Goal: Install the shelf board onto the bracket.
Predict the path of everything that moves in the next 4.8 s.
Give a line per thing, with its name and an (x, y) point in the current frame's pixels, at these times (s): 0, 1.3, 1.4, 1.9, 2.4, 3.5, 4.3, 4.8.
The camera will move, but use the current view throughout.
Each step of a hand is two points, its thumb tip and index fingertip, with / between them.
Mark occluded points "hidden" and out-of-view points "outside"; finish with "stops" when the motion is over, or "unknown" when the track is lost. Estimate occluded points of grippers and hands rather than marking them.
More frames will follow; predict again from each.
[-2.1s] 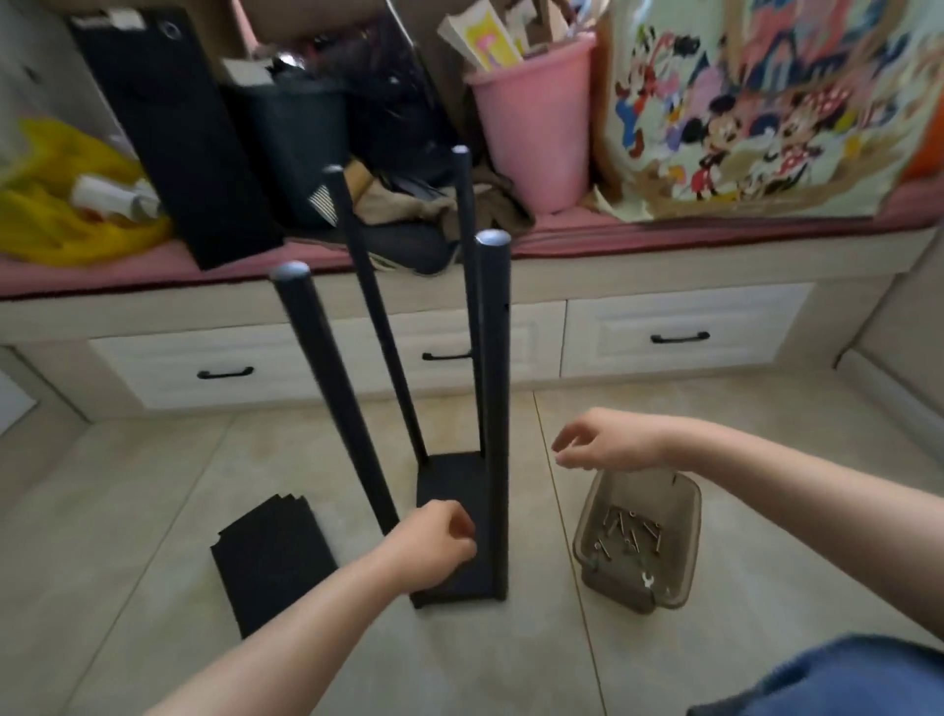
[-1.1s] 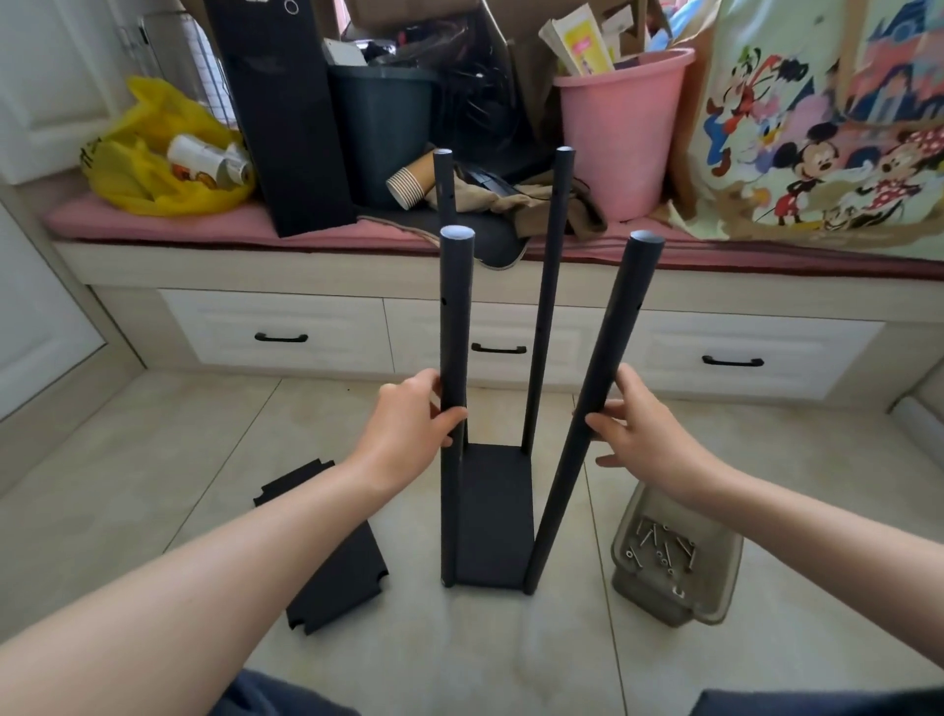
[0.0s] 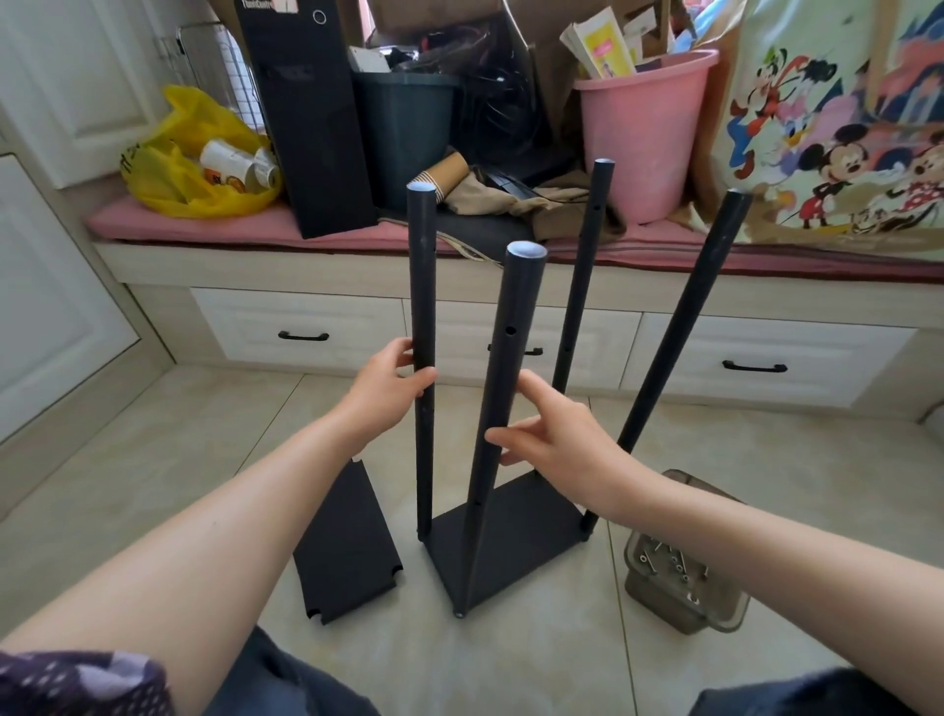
black four-post rack frame: (524, 413) (511, 422) (511, 423) (509, 420) (502, 404) (515, 402) (522, 417) (522, 417)
left hand: (432, 363)/(424, 337) (458, 474)/(474, 429) (470, 462)/(476, 428) (478, 407)/(462, 427) (421, 371)/(414, 370) (434, 382)/(423, 375) (321, 448)/(324, 440) (290, 555)/(294, 551)
right hand: (486, 428)/(483, 378) (643, 398)/(659, 391) (650, 394)/(679, 376) (664, 369)/(669, 335) (641, 388)/(649, 355) (644, 388)/(657, 354) (505, 471)/(510, 475) (421, 550)/(431, 562)

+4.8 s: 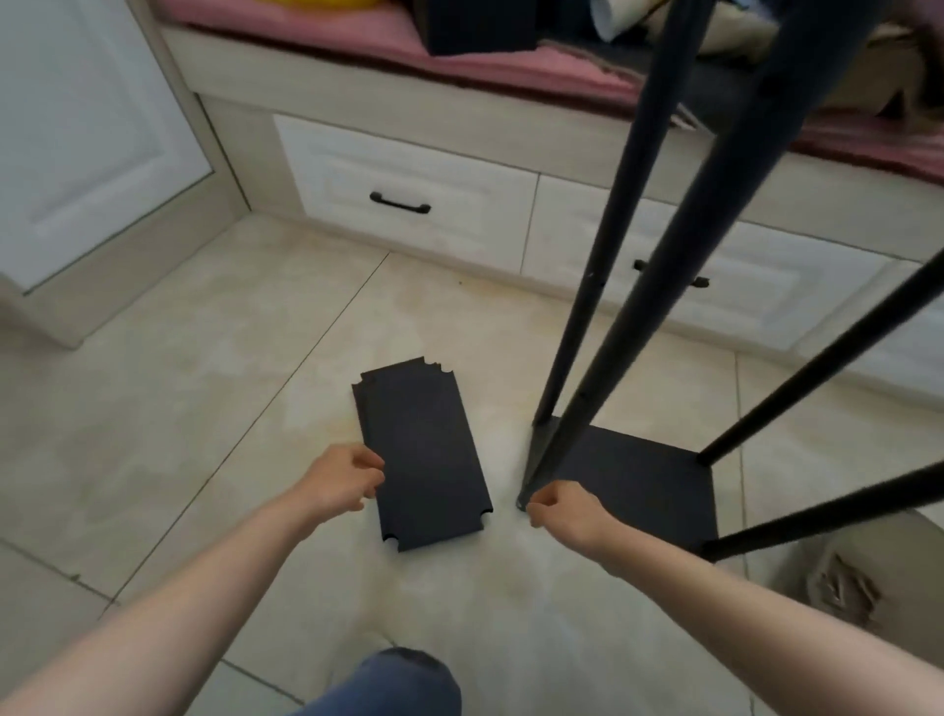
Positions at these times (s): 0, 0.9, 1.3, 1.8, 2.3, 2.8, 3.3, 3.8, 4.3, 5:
black notched shelf board: (422, 452) (421, 456) (423, 447) (407, 418) (481, 392) (702, 425) (759, 350) outside outside outside
left hand: (375, 477)/(378, 470) (395, 530)/(382, 523) (389, 513)/(389, 507) (372, 519)/(377, 505) (242, 339)/(277, 323) (582, 530)/(527, 394) (582, 392)/(599, 343) unknown
right hand: (534, 510)/(545, 528) (471, 513)/(479, 515) (473, 496)/(468, 496) (485, 462)/(493, 445) (759, 453)/(733, 400) outside outside unknown

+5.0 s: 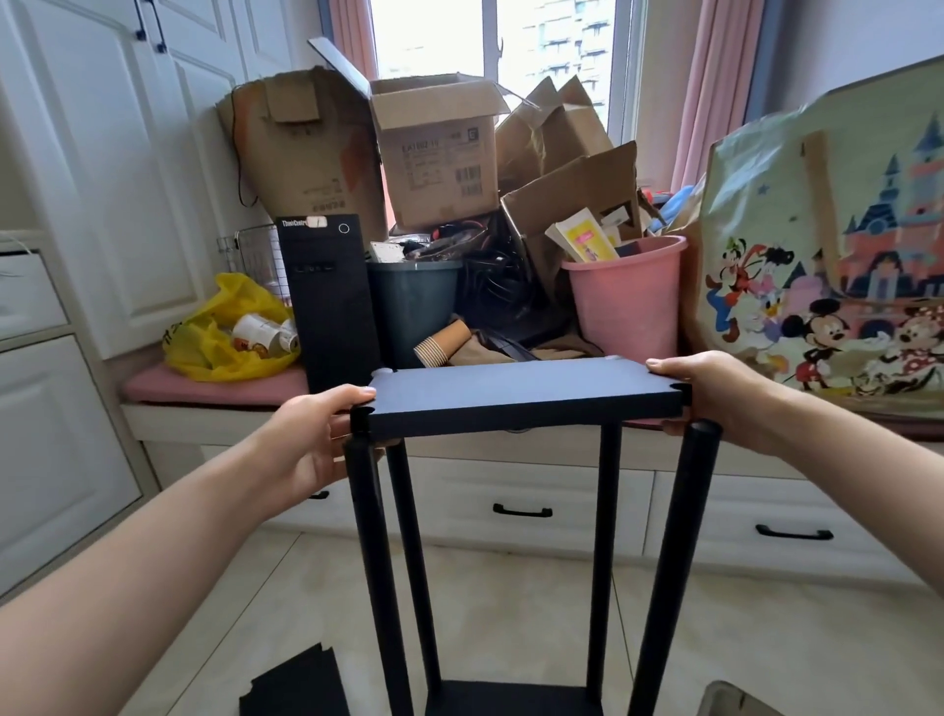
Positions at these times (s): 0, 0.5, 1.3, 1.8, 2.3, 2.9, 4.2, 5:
black notched shelf board: (516, 393) (510, 396) (509, 400) (508, 410) (515, 444) (517, 465) (517, 522) (517, 534)
left hand: (377, 393)/(386, 400) (369, 388)/(379, 399) (373, 384)/(383, 391) (367, 405)/(377, 392) (377, 458)/(391, 459) (381, 469)/(388, 479) (389, 527)/(398, 527) (392, 534)/(393, 536)
right hand: (639, 369)/(637, 384) (631, 376)/(635, 392) (629, 391)/(629, 404) (629, 403)/(619, 415) (654, 409)/(639, 426) (677, 447)/(650, 454) (654, 523)/(655, 533) (646, 540)/(654, 555)

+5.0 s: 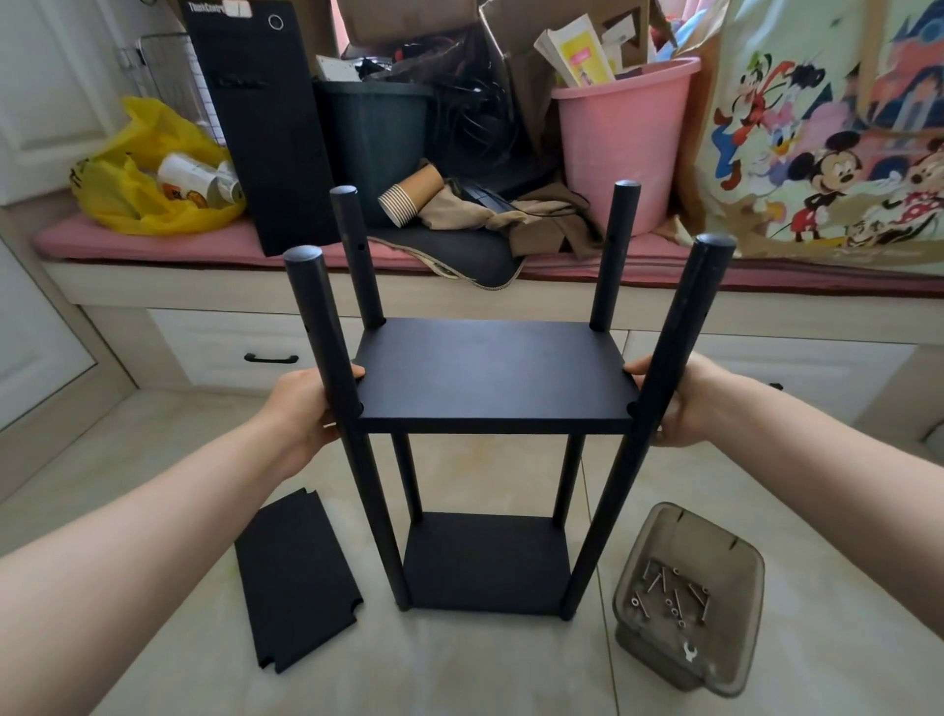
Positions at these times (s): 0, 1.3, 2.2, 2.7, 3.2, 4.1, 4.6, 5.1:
black four-post rack frame: (490, 443) (490, 443) (506, 508) (515, 503) (521, 507) (515, 502) (525, 489) (511, 477)
black notched shelf board: (493, 372) (492, 404) (496, 437) (498, 436) (500, 456) (494, 456) (496, 446) (485, 432)
left hand: (361, 374)/(362, 375) (371, 411)/(370, 433) (502, 469)/(500, 461) (503, 468)/(492, 453) (504, 491)/(494, 477) (502, 486)/(493, 472) (498, 479)/(496, 464) (482, 476)/(484, 468)
right hand: (623, 375)/(630, 388) (609, 413)/(610, 422) (625, 490)/(593, 496) (606, 480)/(600, 491) (604, 506)/(604, 508) (591, 567)/(629, 544) (571, 531)/(603, 536) (500, 530)/(535, 515)

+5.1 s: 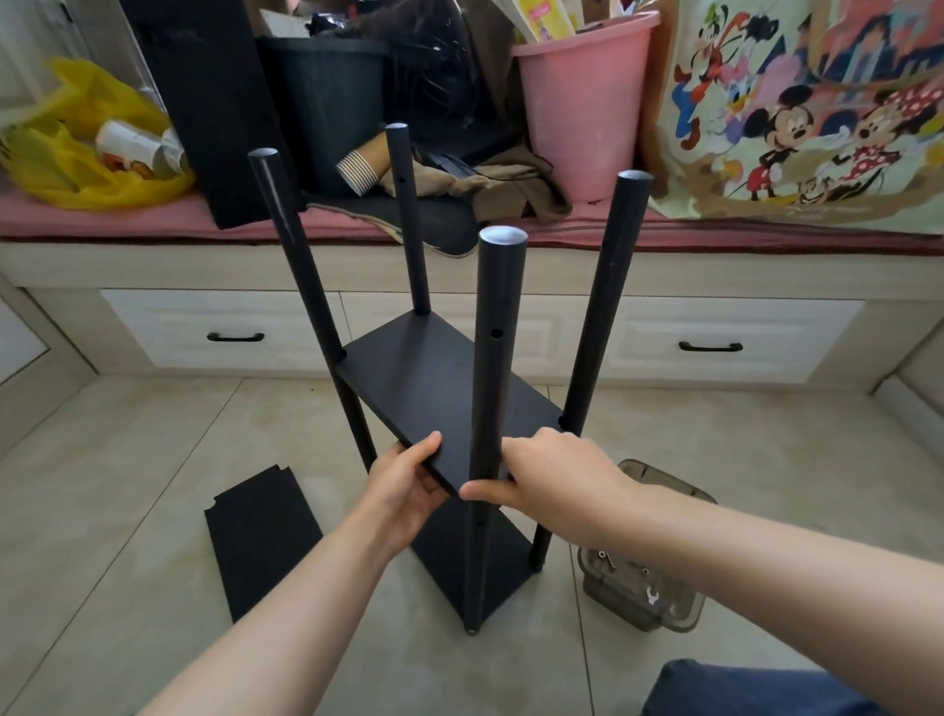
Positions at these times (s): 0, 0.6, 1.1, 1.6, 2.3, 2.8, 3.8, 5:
black notched shelf board: (443, 394) (451, 409) (466, 405) (467, 402) (465, 401) (461, 402) (458, 395) (459, 403)
left hand: (443, 438)/(447, 431) (431, 447)/(438, 443) (427, 452)/(440, 455) (430, 452)/(438, 466) (423, 456)/(435, 466) (409, 447)/(431, 461) (338, 462)/(368, 483) (508, 479)/(508, 468)
right hand: (454, 484)/(491, 470) (553, 414)/(542, 398) (536, 440)/(535, 421) (554, 440)/(543, 424) (543, 442)/(547, 442) (524, 450)/(523, 418) (490, 448)/(495, 419) (504, 460)/(526, 465)

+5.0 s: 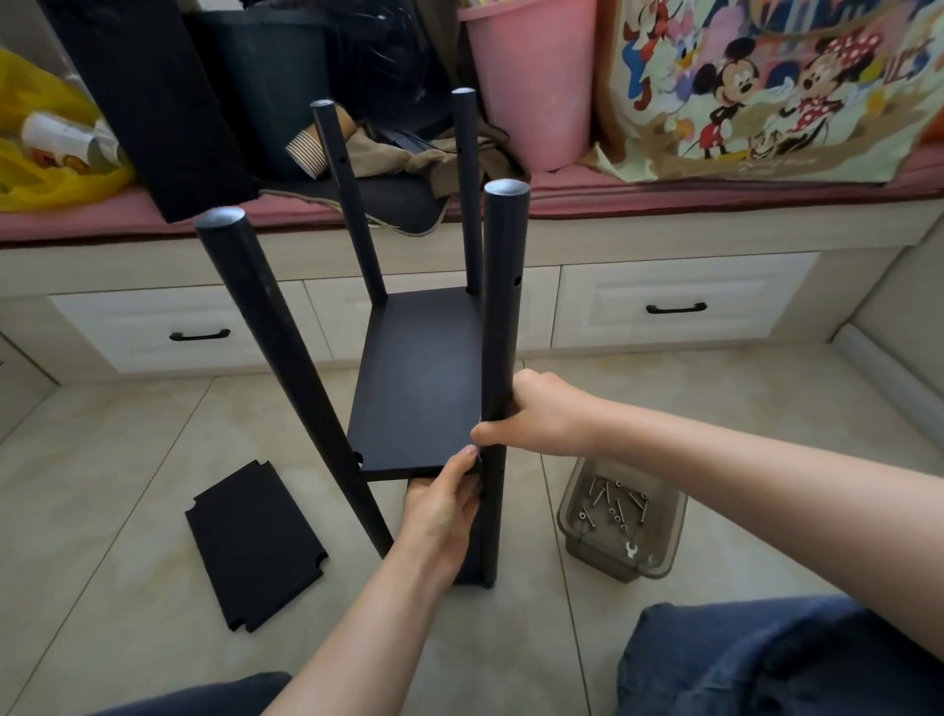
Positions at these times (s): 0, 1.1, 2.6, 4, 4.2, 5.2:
black four-post rack frame: (420, 413) (396, 439) (382, 433) (386, 432) (387, 433) (422, 420)
black notched shelf board: (423, 379) (386, 413) (387, 417) (395, 424) (396, 423) (420, 398)
left hand: (478, 449)/(478, 439) (403, 502)/(409, 485) (366, 486)/(361, 515) (366, 483)/(362, 513) (369, 482)/(366, 510) (453, 468)/(458, 457)
right hand: (469, 430)/(493, 433) (379, 491)/(397, 493) (487, 332)/(496, 329) (488, 337)/(503, 341) (490, 339)/(496, 337) (449, 454)/(440, 437)

